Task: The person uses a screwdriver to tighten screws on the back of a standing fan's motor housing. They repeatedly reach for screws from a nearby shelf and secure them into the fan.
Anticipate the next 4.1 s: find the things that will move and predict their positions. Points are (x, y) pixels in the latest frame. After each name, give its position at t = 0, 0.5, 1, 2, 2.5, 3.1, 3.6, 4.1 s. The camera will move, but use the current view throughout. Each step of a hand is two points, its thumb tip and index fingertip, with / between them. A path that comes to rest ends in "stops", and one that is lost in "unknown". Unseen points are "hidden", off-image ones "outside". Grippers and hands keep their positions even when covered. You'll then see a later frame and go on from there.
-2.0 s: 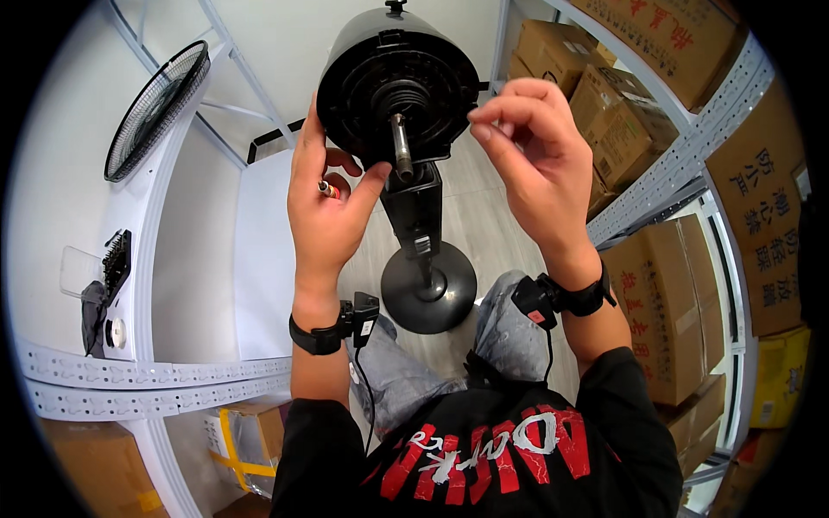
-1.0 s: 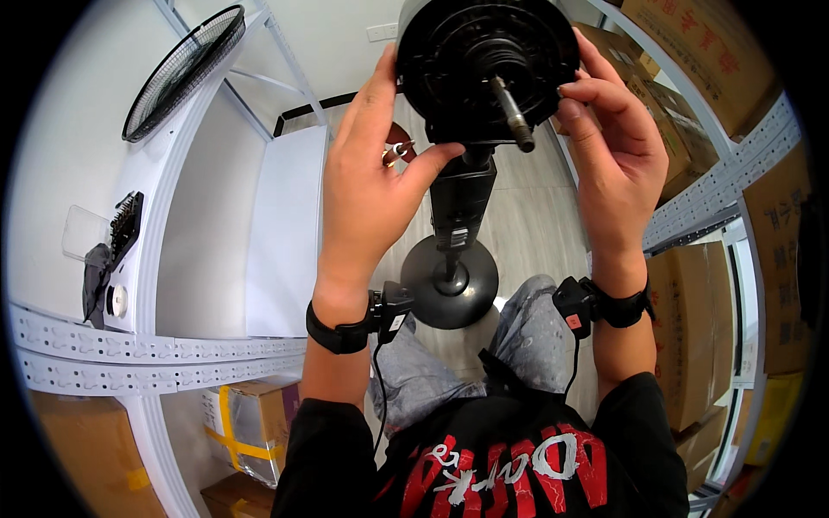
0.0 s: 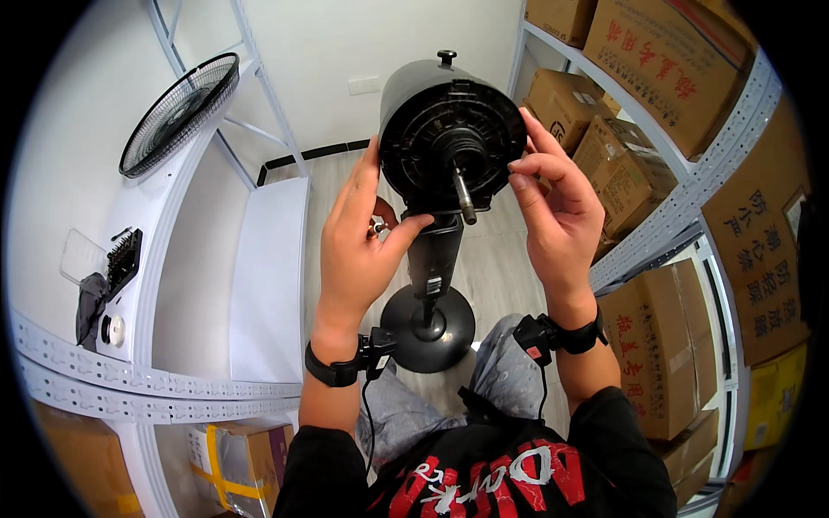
red and black screwdriver: (377, 227) (376, 243) (367, 234) (368, 239) (374, 212) (385, 200) hidden hidden
small silver screw: (509, 167) (505, 191) (500, 188) (499, 188) (495, 182) (488, 162) (482, 173) (485, 164)
left hand: (421, 223)/(372, 140) (424, 228)/(374, 153) (420, 225)/(367, 150) (410, 223)/(363, 148) (416, 209)/(384, 151) (423, 193)/(402, 150) (429, 188)/(407, 152) (420, 163)/(397, 142)
right hand: (513, 178)/(512, 165) (506, 198)/(507, 188) (502, 195)/(505, 189) (503, 194)/(505, 186) (500, 185)/(499, 177) (495, 167)/(496, 159) (496, 171)/(501, 165) (493, 165)/(496, 159)

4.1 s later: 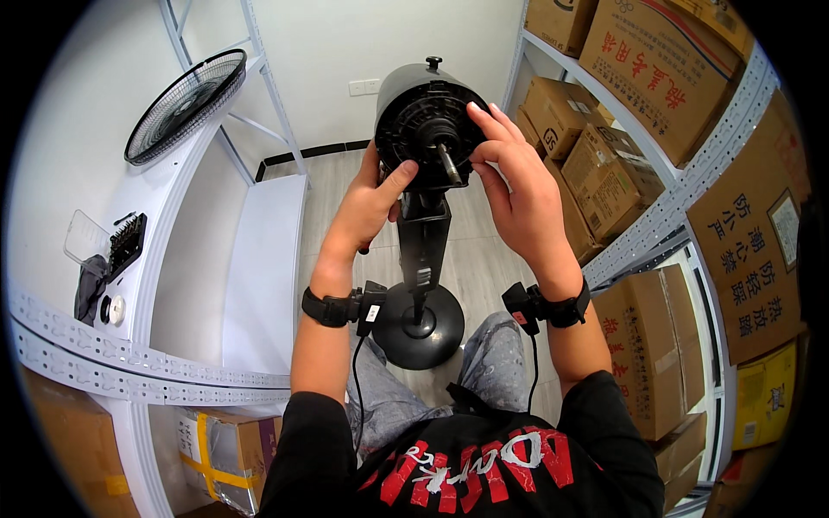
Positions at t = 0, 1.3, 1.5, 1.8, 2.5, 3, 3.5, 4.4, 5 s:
small silver screw: (471, 161) (433, 115) (428, 116) (429, 120) (424, 117) (428, 119) (432, 116) stops
left hand: (415, 159)/(395, 142) (421, 168)/(404, 149) (434, 177)/(400, 146) (436, 176)/(395, 145) (433, 173)/(393, 144) (426, 171)/(395, 144) (429, 171)/(393, 143) (440, 182)/(380, 130) (439, 181)/(378, 132)
right hand: (478, 162)/(481, 156) (450, 119)/(448, 111) (449, 117)/(447, 107) (455, 117)/(449, 112) (449, 113)/(444, 111) (449, 117)/(443, 113) (452, 116)/(449, 107) (447, 105)/(451, 78) (453, 109)/(445, 79)

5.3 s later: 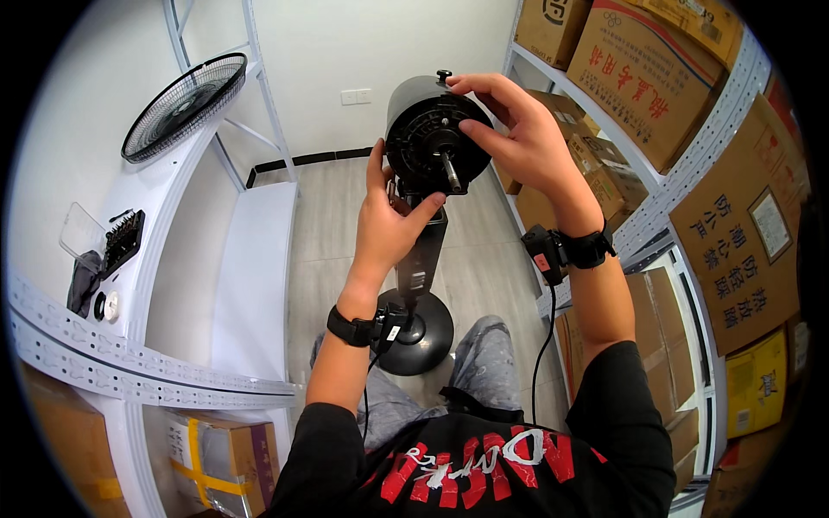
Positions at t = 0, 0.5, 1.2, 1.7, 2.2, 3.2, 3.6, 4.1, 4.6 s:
red and black screwdriver: (399, 205) (383, 274) (571, 183) (517, 172) (510, 169) (509, 166) (521, 182) (507, 184) (499, 172)
black standing fan with motor housing: (434, 175) (436, 180) (436, 180) (429, 176) (433, 173) (438, 169) (447, 176) stops
left hand: (441, 195)/(379, 143) (293, 218)/(370, 217) (398, 121)/(389, 68) (414, 122)/(427, 79) (420, 124)/(428, 81) (436, 192)/(393, 142) (448, 193)/(395, 145) (452, 192)/(400, 141) (452, 190)/(401, 140)
right hand: (466, 122)/(459, 90) (455, 325)/(458, 262) (576, 226)/(613, 200) (518, 218)/(554, 180) (501, 210)/(537, 171) (509, 200)/(533, 167) (531, 221)/(556, 207) (525, 224)/(532, 200) (513, 200)/(529, 198)

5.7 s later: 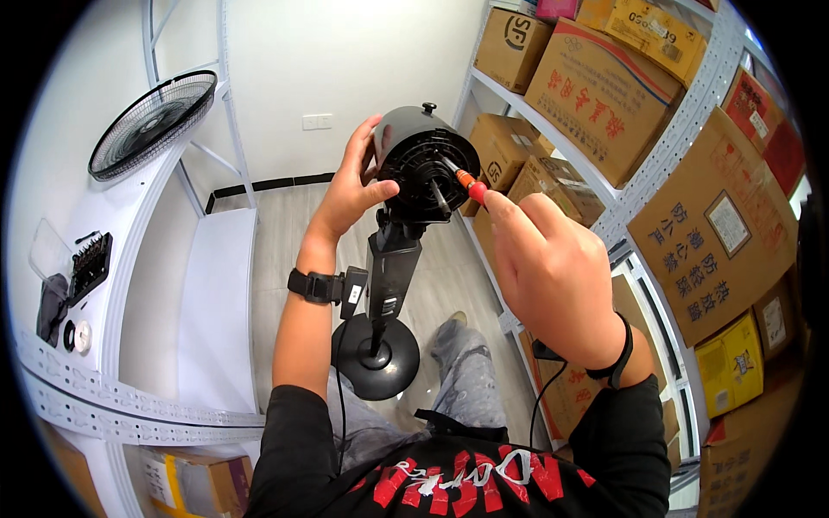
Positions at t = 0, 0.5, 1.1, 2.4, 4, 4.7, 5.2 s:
red and black screwdriver: (481, 194) (493, 201) (486, 184) (494, 195) (494, 187) (514, 193) (512, 195)
black standing fan with motor housing: (418, 205) (419, 207) (412, 201) (436, 214) (430, 213) (436, 213) (440, 215)
left hand: (402, 183)/(380, 117) (398, 173)/(378, 121) (357, 156)/(396, 156) (373, 178)/(417, 194) (374, 188)/(418, 193) (379, 159)/(401, 161) (385, 162)/(410, 163)
right hand: (511, 234)/(502, 211) (513, 229)/(510, 203) (511, 211)/(502, 186) (523, 220)/(514, 206) (518, 205)/(508, 188) (525, 212)/(520, 184) (529, 216)/(518, 186)

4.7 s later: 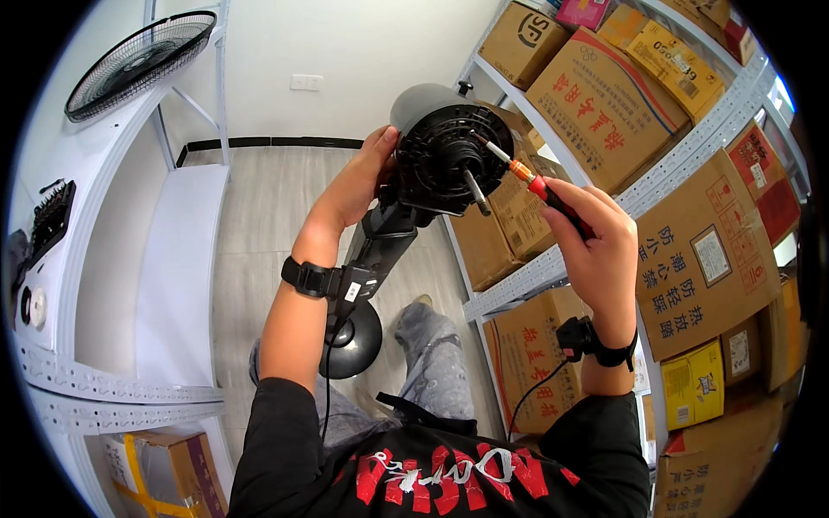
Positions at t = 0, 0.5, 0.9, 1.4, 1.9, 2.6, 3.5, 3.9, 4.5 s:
red and black screwdriver: (541, 190) (544, 193) (535, 187) (558, 190) (536, 184) (549, 195) (552, 199) (548, 197) (538, 187)
black standing fan with motor housing: (438, 194) (446, 197) (440, 190) (417, 186) (421, 190) (429, 193) (418, 190) (420, 191) (424, 185)
left hand: (390, 126)/(406, 133) (399, 131)/(418, 136) (400, 148)/(389, 117) (394, 151)/(405, 141) (408, 177)/(400, 144) (445, 223)/(424, 181) (436, 219)/(385, 160) (442, 222)/(390, 156) (447, 217)/(392, 154)
right hand: (550, 212)/(550, 182) (557, 218)/(554, 185) (554, 218)/(554, 191) (566, 217)/(593, 212) (545, 216)/(564, 214) (556, 230)/(579, 218) (557, 222)/(580, 222) (556, 225)/(576, 222) (550, 218)/(568, 208)

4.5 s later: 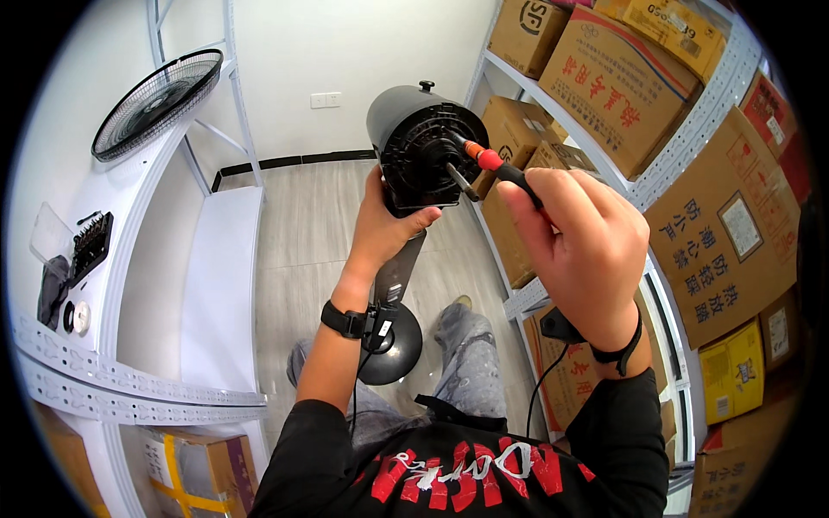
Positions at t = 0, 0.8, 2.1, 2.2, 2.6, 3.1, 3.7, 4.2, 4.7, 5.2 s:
red and black screwdriver: (501, 168) (505, 166) (508, 174) (504, 172) (493, 168) (491, 168) (534, 194) (531, 239) (459, 299) (472, 291)
left hand: (444, 213)/(393, 159) (442, 213)/(385, 161) (440, 213)/(381, 158) (439, 212)/(373, 156) (439, 211)/(374, 145) (437, 214)/(387, 150) (431, 213)/(396, 166) (363, 218)/(336, 164) (117, 227)/(114, 217) (87, 252)/(86, 248)
right hand: (522, 198)/(535, 185) (517, 182)/(551, 188) (517, 194)/(528, 177) (525, 191)/(528, 170) (520, 203)/(518, 183) (518, 204)/(522, 200) (568, 224)/(577, 203) (551, 251)/(554, 247) (476, 293)/(474, 288) (488, 286)/(487, 281)

